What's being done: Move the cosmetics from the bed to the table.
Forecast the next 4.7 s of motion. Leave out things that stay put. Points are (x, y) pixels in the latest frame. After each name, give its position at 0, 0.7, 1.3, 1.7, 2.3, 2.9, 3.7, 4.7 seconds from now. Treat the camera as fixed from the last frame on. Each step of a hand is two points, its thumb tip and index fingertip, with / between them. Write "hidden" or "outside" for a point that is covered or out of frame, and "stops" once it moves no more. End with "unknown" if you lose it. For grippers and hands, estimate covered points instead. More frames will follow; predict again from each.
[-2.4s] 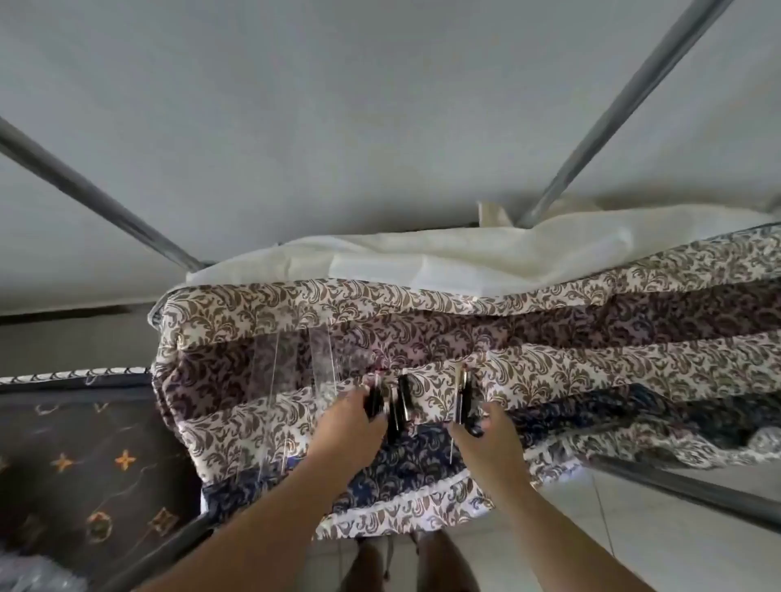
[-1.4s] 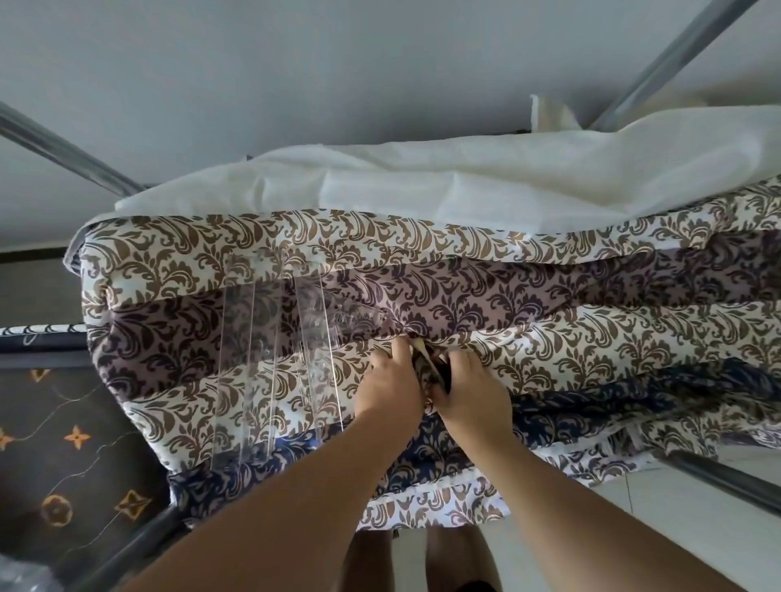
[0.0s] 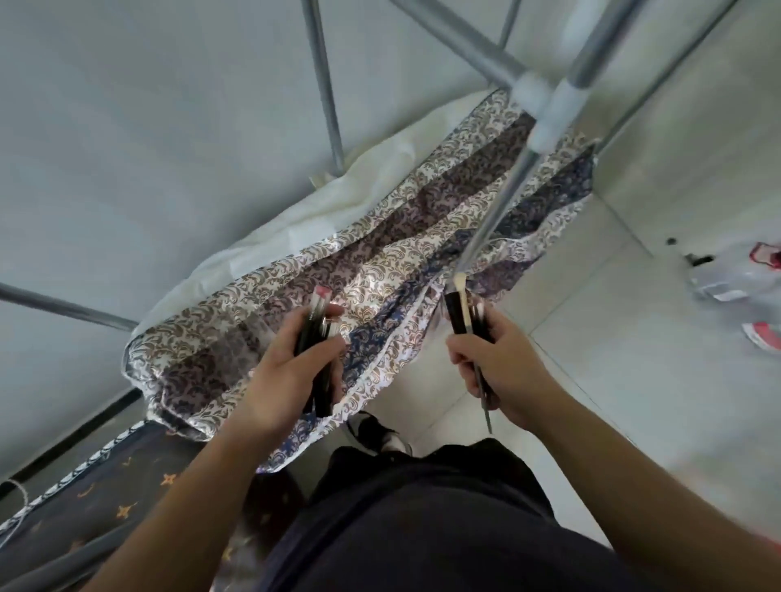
bunch of black lipsticks: (317, 354) outside outside outside outside outside outside outside
bunch of lipsticks with a makeup brush: (471, 336) outside outside hidden hidden hidden outside outside
left hand: (338, 337)/(336, 312) outside outside outside unknown
right hand: (446, 344)/(454, 337) outside outside outside unknown

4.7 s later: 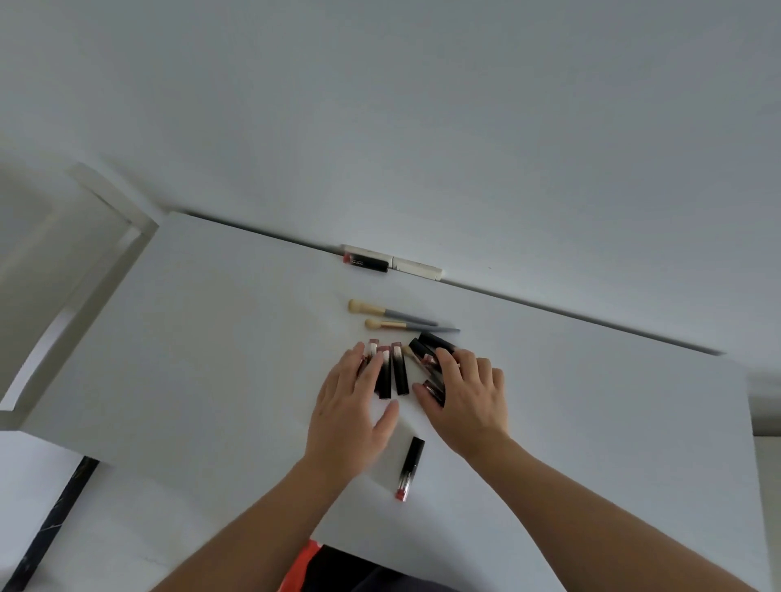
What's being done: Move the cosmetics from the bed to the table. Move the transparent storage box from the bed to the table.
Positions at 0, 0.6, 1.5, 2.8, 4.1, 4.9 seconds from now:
bunch of black lipsticks: (379, 370) (374, 378) (405, 379) hidden hidden hidden
bunch of lipsticks with a makeup brush: (432, 364) (452, 379) (475, 392) hidden hidden hidden
left hand: (394, 401)/(377, 351) (429, 453)/(416, 388) (436, 390)/(444, 366) outside unknown
right hand: (420, 385)/(444, 355) (463, 403)/(475, 376) (638, 465)/(639, 443) unknown

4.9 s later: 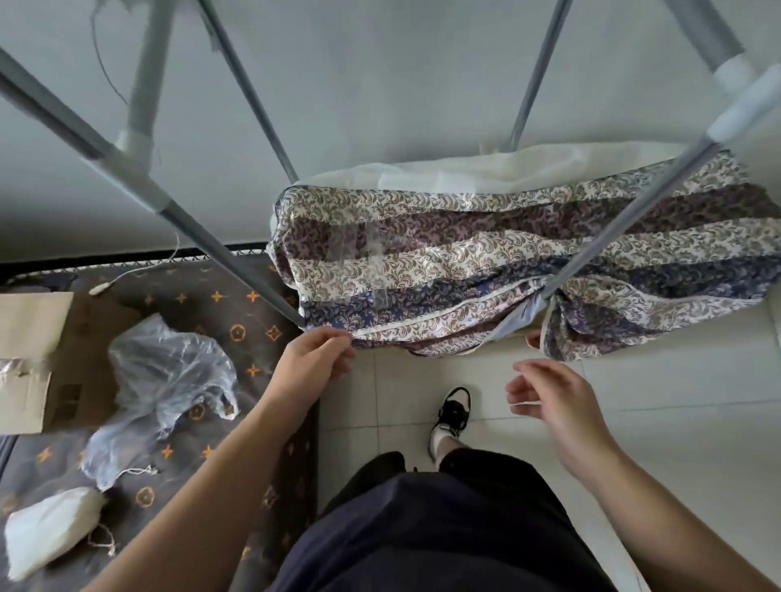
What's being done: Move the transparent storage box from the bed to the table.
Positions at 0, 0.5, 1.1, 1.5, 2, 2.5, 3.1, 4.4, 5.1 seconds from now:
long clear plastic tray: (376, 262) (376, 262) (376, 262) (373, 263) (390, 262) (405, 268) (447, 232) outside outside
long clear plastic tray: (350, 256) (350, 256) (350, 256) (358, 256) (369, 254) (370, 257) (368, 210) (686, 566) outside
long clear plastic tray: (336, 256) (336, 256) (336, 256) (347, 255) (355, 249) (358, 254) (352, 202) (705, 547) outside
clear plastic side panel: hidden hidden hidden (372, 266) (378, 260) (390, 268) (422, 223) outside outside
clear plastic side panel: hidden hidden hidden hidden (378, 262) (391, 270) (426, 225) outside outside
left hand: (342, 340)/(352, 341) (348, 269)/(352, 269) (354, 264)/(327, 265) (363, 272)/(351, 270) (371, 266)/(367, 266) (376, 269)/(370, 265) (375, 239)/(373, 222) (626, 566)/(672, 554) outside
right hand: (519, 370)/(513, 373) (435, 262)/(432, 265) (369, 249)/(394, 229) (369, 255)/(380, 256) (382, 256)/(382, 256) (394, 257)/(400, 257) (433, 220)/(429, 224) outside outside

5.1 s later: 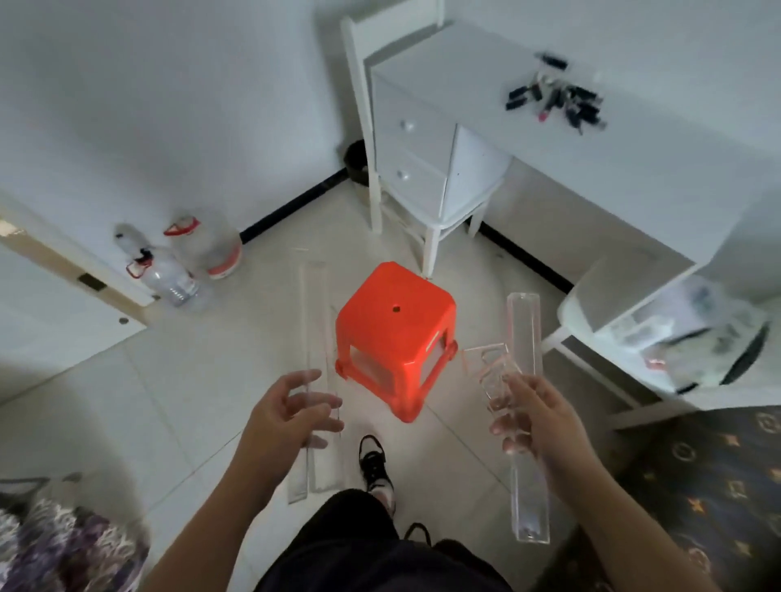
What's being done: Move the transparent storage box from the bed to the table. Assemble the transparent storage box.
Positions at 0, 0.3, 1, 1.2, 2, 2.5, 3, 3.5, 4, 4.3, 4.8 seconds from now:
long clear plastic tray: (527, 415) (552, 328) (663, 196) (698, 177) (662, 139) (630, 127) (630, 143) (631, 140) (629, 143) (631, 131) (606, 80)
long clear plastic tray: (321, 372) (372, 260) (512, 147) (544, 124) (555, 77) (569, 74) (576, 77) (576, 80) (562, 82) (553, 76) (556, 76)
long clear plastic tray: (299, 378) (356, 263) (495, 150) (528, 129) (541, 80) (562, 77) (568, 80) (565, 79) (558, 80) (550, 73) hidden
clear plastic side panel: (491, 372) (523, 292) (635, 177) (668, 165) (649, 138) (625, 129) (631, 141) (629, 135) (623, 128) (624, 129) (593, 75)
clear plastic side panel: (495, 378) (527, 294) (641, 173) (675, 162) (653, 135) (626, 124) (632, 137) (629, 130) (616, 127) stops
left hand: (322, 406)/(320, 377) (375, 293)/(372, 270) (505, 170)/(502, 156) (536, 147)/(534, 134) (550, 93)/(546, 86) (548, 95)/(550, 92) (562, 94)/(560, 84) (562, 83)/(567, 59) (553, 87)/(562, 77) (545, 94)/(555, 88) (591, 66)/(597, 73)
right hand: (507, 383)/(497, 389) (538, 295)/(527, 302) (654, 171)/(643, 181) (689, 154)/(678, 163) (641, 128)/(649, 131) (619, 118)/(628, 123) (626, 127)/(639, 137) (617, 121)/(640, 129) (621, 124)/(629, 137) (622, 120)/(628, 132) (594, 66)/(604, 73)

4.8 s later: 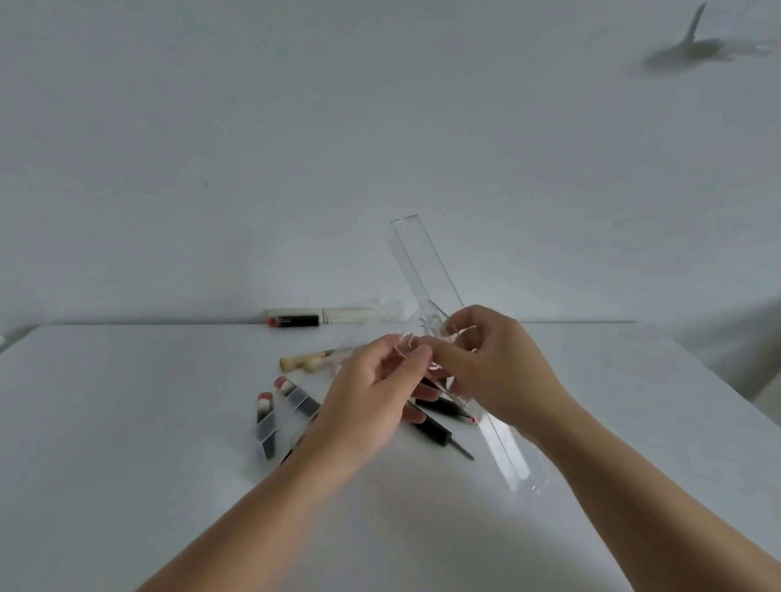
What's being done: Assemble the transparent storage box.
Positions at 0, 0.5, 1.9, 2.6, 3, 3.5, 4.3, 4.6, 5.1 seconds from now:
long clear plastic tray: (464, 354) (480, 345) (433, 347) (427, 348) (413, 280) (440, 295) (434, 302) (434, 307) (434, 313)
clear plastic side panel: (421, 348) (363, 367) (346, 350) (329, 363) (295, 368) (312, 374) (316, 374) stops
clear plastic side panel: (498, 397) (498, 397) (498, 397) (498, 397) (498, 397) (487, 396) (541, 338) stops
left hand: (427, 348)/(436, 350) (356, 331)/(370, 319) (377, 333)/(378, 298) (337, 314)/(347, 331) (275, 304)/(294, 307) (296, 306)/(318, 313) (296, 305)/(318, 309) (301, 311)/(323, 314) (306, 312)/(325, 317)
right hand: (420, 338)/(443, 339) (465, 332)/(457, 304) (454, 389)/(443, 327) (451, 378)/(455, 306) (497, 360)/(496, 330) (464, 423)/(466, 370) (550, 298)/(525, 306) (558, 297)/(528, 283) (578, 289)/(516, 293)

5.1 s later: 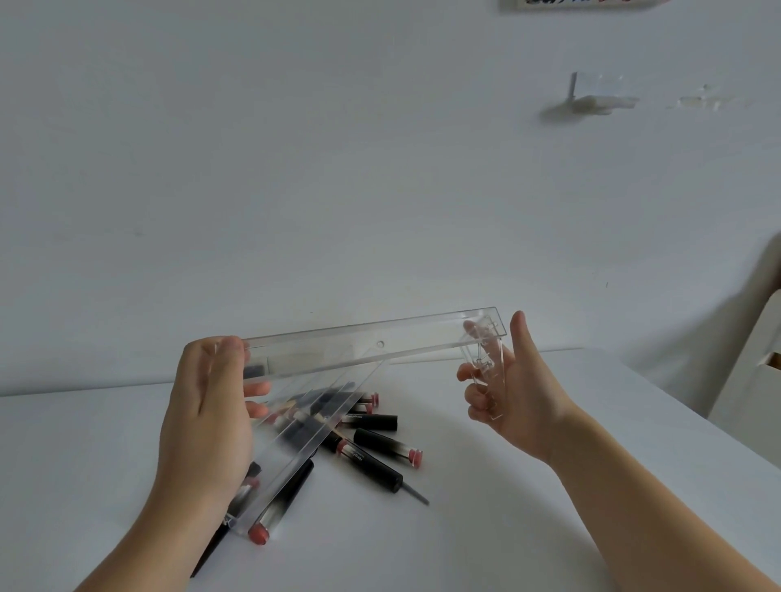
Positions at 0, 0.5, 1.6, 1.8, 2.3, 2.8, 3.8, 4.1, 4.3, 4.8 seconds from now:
long clear plastic tray: (372, 342) (370, 342) (383, 351) (404, 359) (347, 442) (328, 497) (313, 513) (316, 512) (318, 509) (345, 513)
long clear plastic tray: (311, 437) (311, 437) (311, 437) (311, 437) (311, 437) (311, 437) (299, 439) (299, 435) (301, 429) (318, 393)
clear plastic side panel: (244, 413) (244, 412) (250, 422) (220, 455) (117, 569) outside outside outside outside outside
clear plastic side panel: (486, 366) (482, 362) (506, 377) (543, 401) (531, 485) (525, 526) (492, 585) (495, 581) (500, 579) (537, 567)
left hand: (225, 345)/(251, 352) (226, 346)/(247, 348) (244, 348)/(263, 360) (256, 348)/(276, 364) (123, 446)/(168, 469) (111, 522)/(148, 546) (134, 521)/(140, 539) (142, 522)/(146, 543) (142, 523)/(149, 544) (158, 537)/(170, 552)
right hand: (513, 310)/(458, 320) (494, 318)/(457, 321) (500, 331)/(482, 342) (531, 346)/(505, 354) (513, 411)/(482, 428) (491, 446)/(474, 475) (334, 415)/(307, 403) (329, 420)/(298, 404) (328, 426)/(311, 402) (364, 398)/(351, 363)

